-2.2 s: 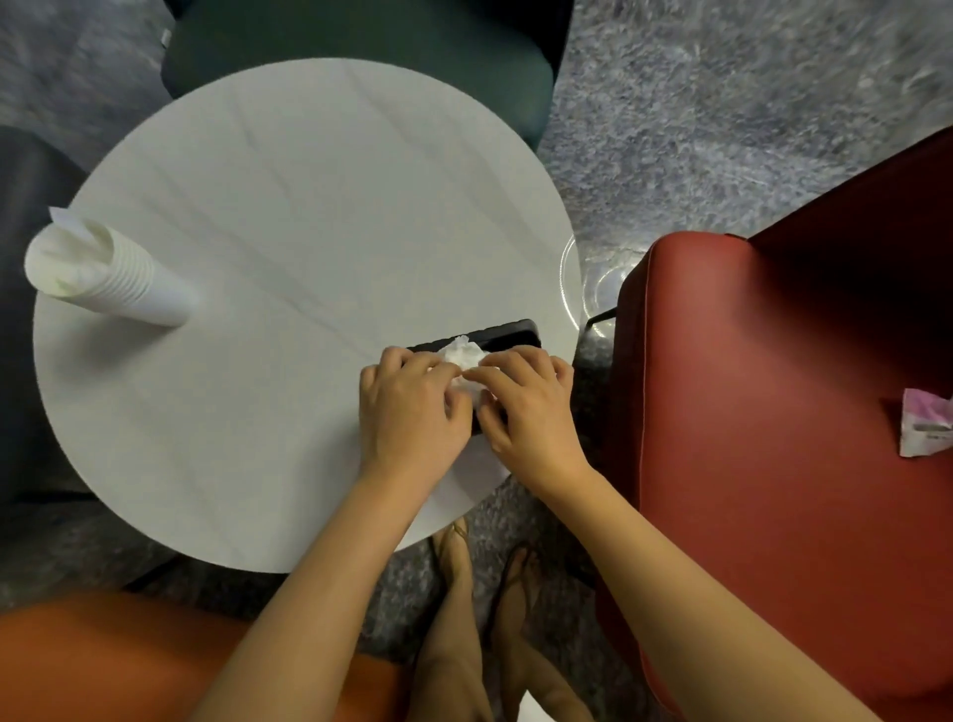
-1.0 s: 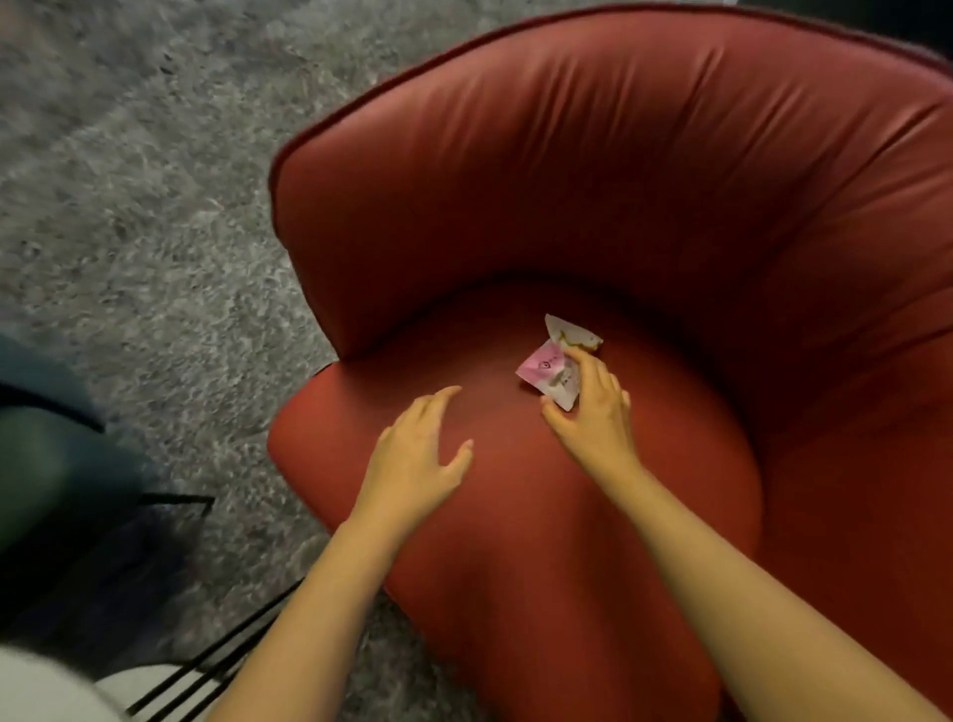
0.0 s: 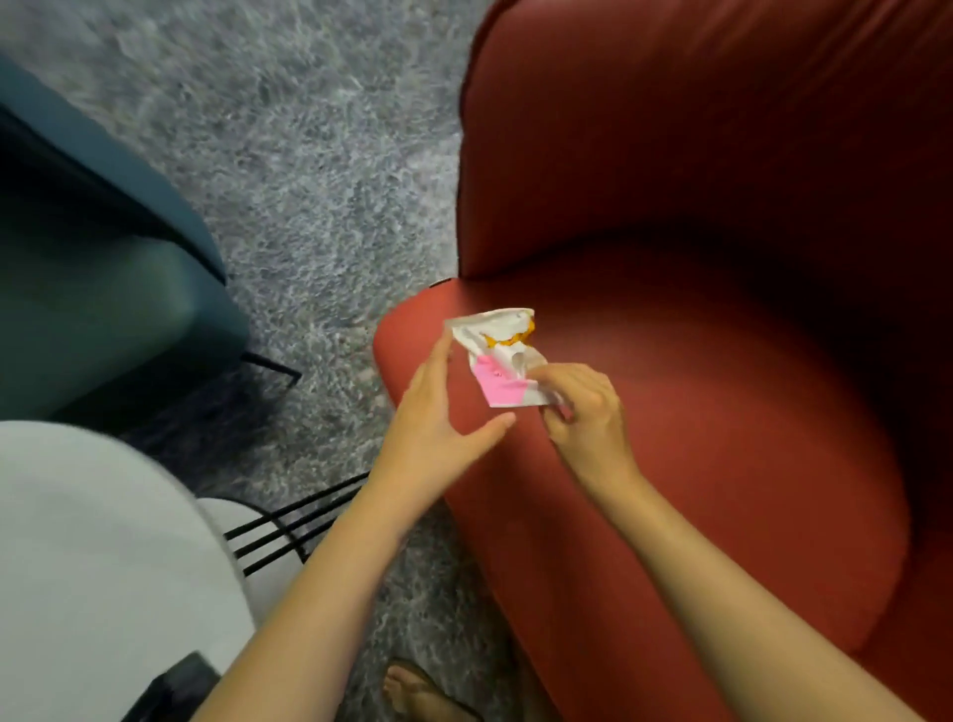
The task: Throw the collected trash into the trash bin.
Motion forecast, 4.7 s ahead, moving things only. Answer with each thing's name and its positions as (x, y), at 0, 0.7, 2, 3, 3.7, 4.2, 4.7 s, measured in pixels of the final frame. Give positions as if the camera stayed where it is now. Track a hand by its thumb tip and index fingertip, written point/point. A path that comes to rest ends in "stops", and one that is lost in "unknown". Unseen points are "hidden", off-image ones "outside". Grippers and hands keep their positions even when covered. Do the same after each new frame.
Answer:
black plastic tray: (176, 694) (176, 694) outside outside outside outside outside
pink and white wrapper: (499, 357) outside outside outside outside hidden outside
left hand: (510, 421)/(448, 330) outside outside outside outside unknown
right hand: (548, 409)/(527, 378) (19, 673)/outside outside/(138, 720) outside/(118, 701) outside unknown

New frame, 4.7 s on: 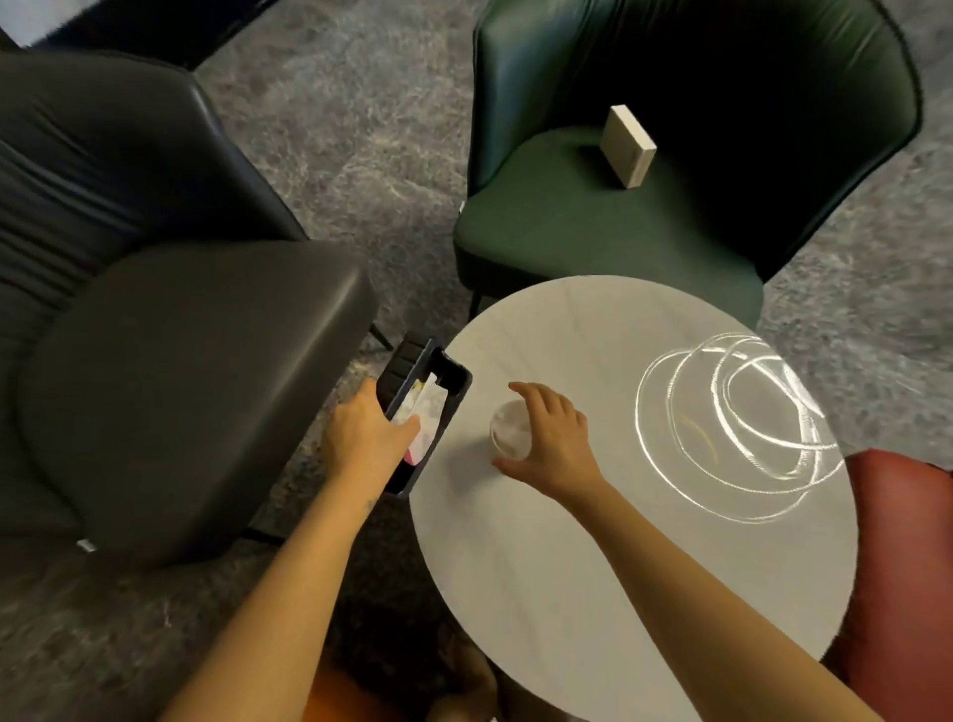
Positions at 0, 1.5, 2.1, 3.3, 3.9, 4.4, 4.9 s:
black plastic tray: (420, 412) (298, 41) outside (577, 93) (580, 83) outside outside
pink and white wrapper: (423, 420) (317, 78) outside (571, 112) (575, 103) outside outside
stack of white paper cups: (514, 430) (427, 116) (550, 61) (601, 160) (603, 151) (647, 27) outside
white cardboard box: (627, 146) (627, 146) (627, 146) (625, 139) (630, 129) outside outside
left hand: (415, 411)/(379, 391) (309, 68)/(291, 53) outside (569, 108)/(560, 98) (574, 99)/(563, 88) outside outside
right hand: (489, 460)/(510, 382) (383, 119)/(426, 48) (517, 50)/outside (591, 146)/(617, 129) (594, 139)/(620, 121) (630, 11)/outside outside

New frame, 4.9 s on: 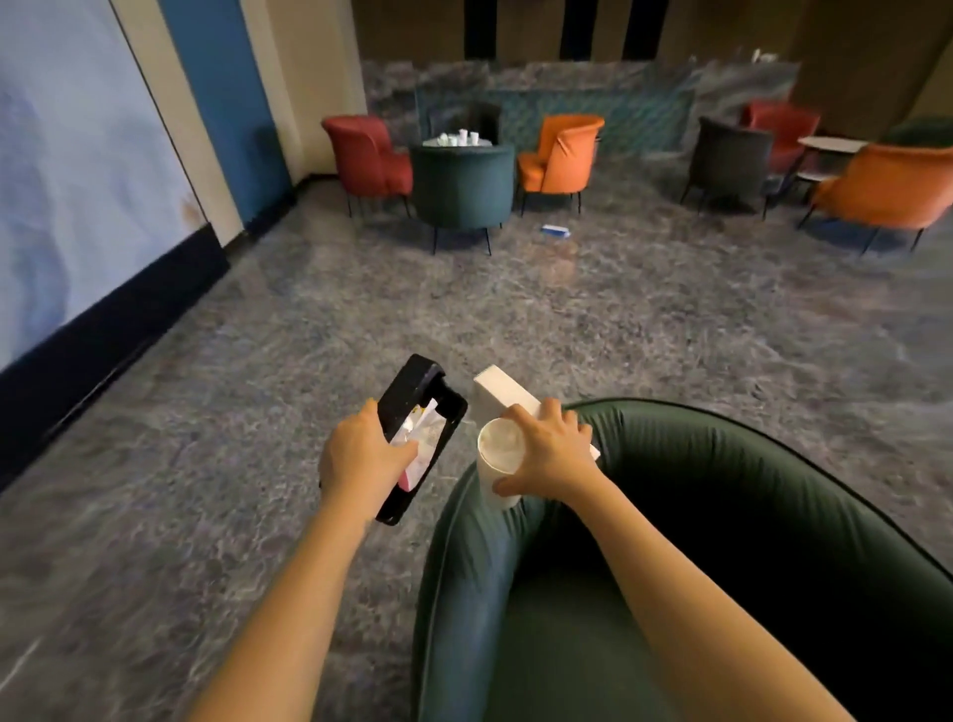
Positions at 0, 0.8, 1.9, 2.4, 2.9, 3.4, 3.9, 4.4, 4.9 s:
black plastic tray: (417, 435) (232, 253) (555, 120) (621, 101) (637, 89) (660, 81) (650, 76) (645, 75) (614, 74)
pink and white wrapper: (420, 444) (267, 287) (559, 142) (620, 119) (634, 105) (655, 95) (643, 91) (639, 89) (607, 86)
stack of white paper cups: (500, 459) (325, 291) (585, 147) (642, 122) (653, 104) (673, 96) (660, 89) (655, 86) (624, 83)
white cardboard box: (518, 403) (343, 260) (600, 131) (654, 110) (660, 93) (678, 86) (663, 79) (658, 77) (625, 73)
left hand: (412, 437)/(381, 422) (259, 281)/(243, 268) (557, 138)/(551, 131) (618, 116)/(613, 112) (633, 103)/(628, 100) (654, 93)/(650, 91) (642, 89)/(638, 87) (639, 87)/(634, 85) (607, 84)/(603, 83)
right hand: (492, 487)/(504, 415) (322, 317)/(345, 276) (578, 155)/(596, 138) (637, 130)/(649, 114) (648, 111)/(657, 100) (669, 101)/(676, 91) (657, 94)/(661, 85) (652, 90)/(656, 83) (622, 88)/(622, 82)

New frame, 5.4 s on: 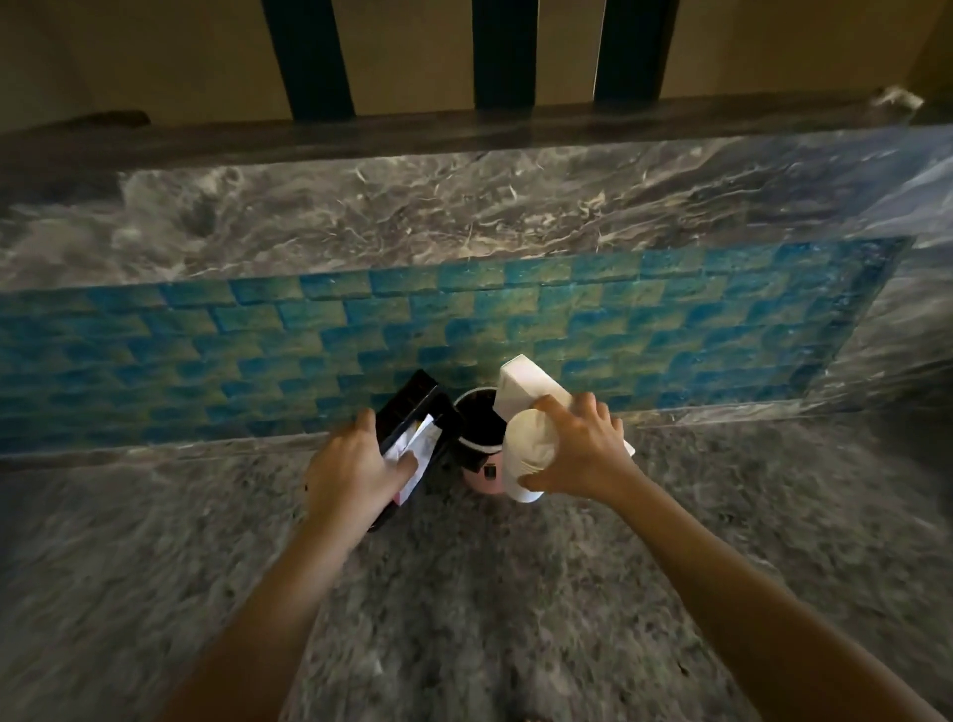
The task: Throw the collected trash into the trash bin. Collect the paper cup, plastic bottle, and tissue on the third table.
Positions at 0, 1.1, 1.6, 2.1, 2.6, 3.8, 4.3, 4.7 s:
black plastic tray: (411, 436) (461, 386) (465, 391) hidden hidden hidden hidden hidden
pink and white wrapper: (415, 454) (471, 398) hidden hidden hidden hidden hidden hidden
stack of white paper cups: (527, 453) (489, 392) (477, 368) hidden hidden hidden hidden hidden
white cardboard box: (536, 392) (494, 373) (478, 340) (455, 291) hidden hidden hidden hidden
left hand: (405, 450)/(373, 436) (470, 391)/(452, 398) (454, 362)/(438, 363) (356, 269)/(333, 265) (131, 292)/(65, 286) unknown
right hand: (517, 479)/(531, 400) (486, 401)/(495, 386) (465, 367)/(466, 358) (365, 264)/(357, 261) (134, 271)/(97, 259) unknown

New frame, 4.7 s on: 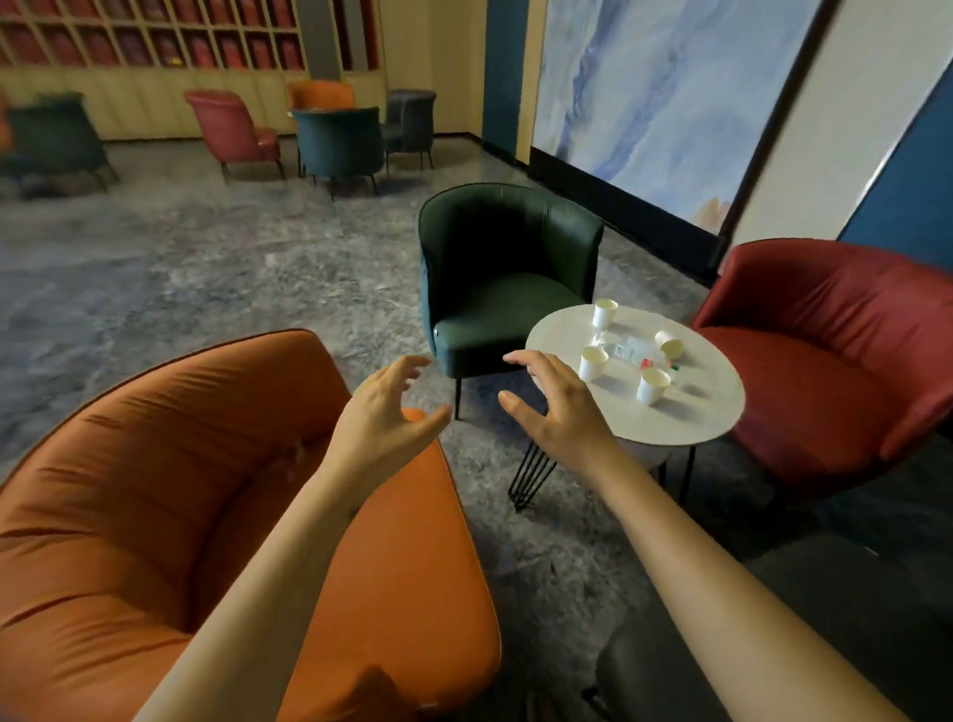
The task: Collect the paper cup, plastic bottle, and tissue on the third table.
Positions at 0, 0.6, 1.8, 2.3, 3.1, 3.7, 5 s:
clear plastic wrap: (292, 456) (292, 456) (292, 456) (273, 474) (289, 399) (458, 319) (604, 345)
left hand: (449, 404)/(433, 360) (320, 339)/(286, 320) (287, 450)/(262, 449) (291, 466)/(264, 471) (291, 397)/(289, 387) (469, 315)/(462, 307) (604, 335)/(603, 329)
right hand: (497, 390)/(505, 359) (351, 322)/(335, 308) (297, 451)/(282, 437) (301, 478)/(281, 469) (292, 414)/(284, 397) (456, 331)/(454, 305) (600, 346)/(607, 341)

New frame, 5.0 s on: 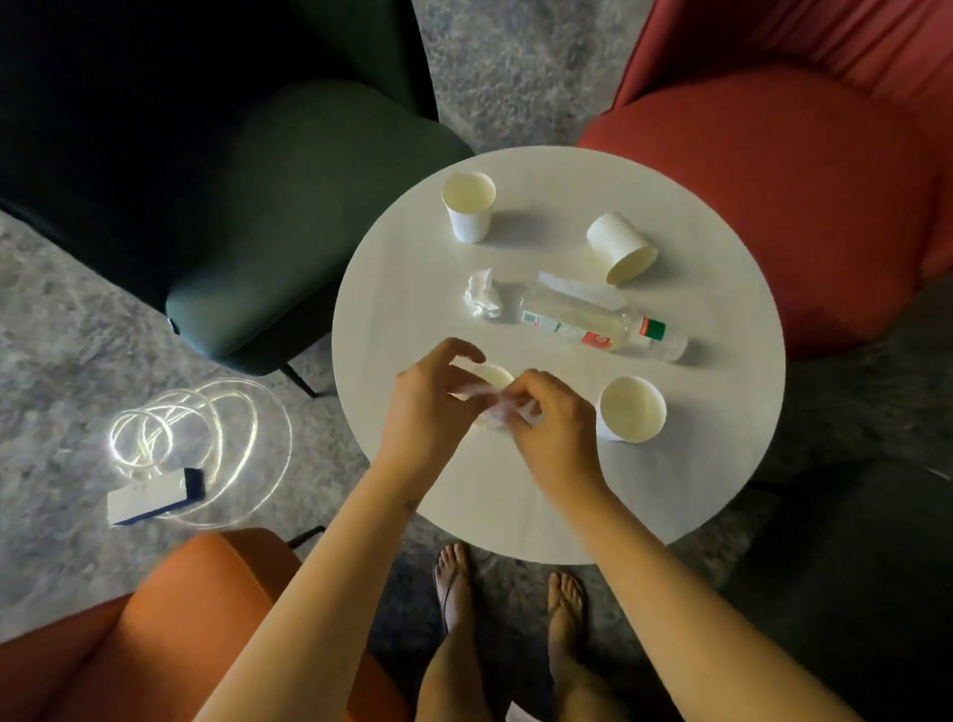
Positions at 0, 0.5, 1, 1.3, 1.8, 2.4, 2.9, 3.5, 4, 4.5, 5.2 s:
white paper cup: (488, 390) (488, 390) (486, 393) (480, 388) (433, 356) (481, 362) (527, 364) (603, 373) (569, 374) (476, 297) (475, 293)
white paper cup: (628, 409) (628, 409) (628, 409) (628, 409) (628, 409) (628, 409) (620, 409) (586, 419) (568, 407) hidden hidden
small white tissue ball: (482, 293) (482, 293) (482, 293) (482, 293) (481, 305) (487, 371) (523, 369) (598, 381) (566, 379) (473, 302) (474, 296)
left hand: (495, 388)/(485, 367) (471, 400)/(473, 388) (477, 405)/(476, 361) (492, 411)/(464, 352) (457, 379)/(420, 324) (498, 387)/(470, 341) (557, 387)/(510, 333) (638, 404)/(589, 334) (603, 409)/(555, 334) (492, 329)/(466, 264) (489, 219)/(453, 158)
right hand: (494, 409)/(506, 397) (481, 417)/(489, 395) (483, 395)/(484, 393) (499, 345)/(489, 338) (490, 322)/(477, 301) (474, 369)/(479, 364) (614, 413)/(625, 362) (571, 430)/(600, 374) (538, 412)/(576, 346) (584, 288)/(612, 242) (608, 261)/(653, 242)

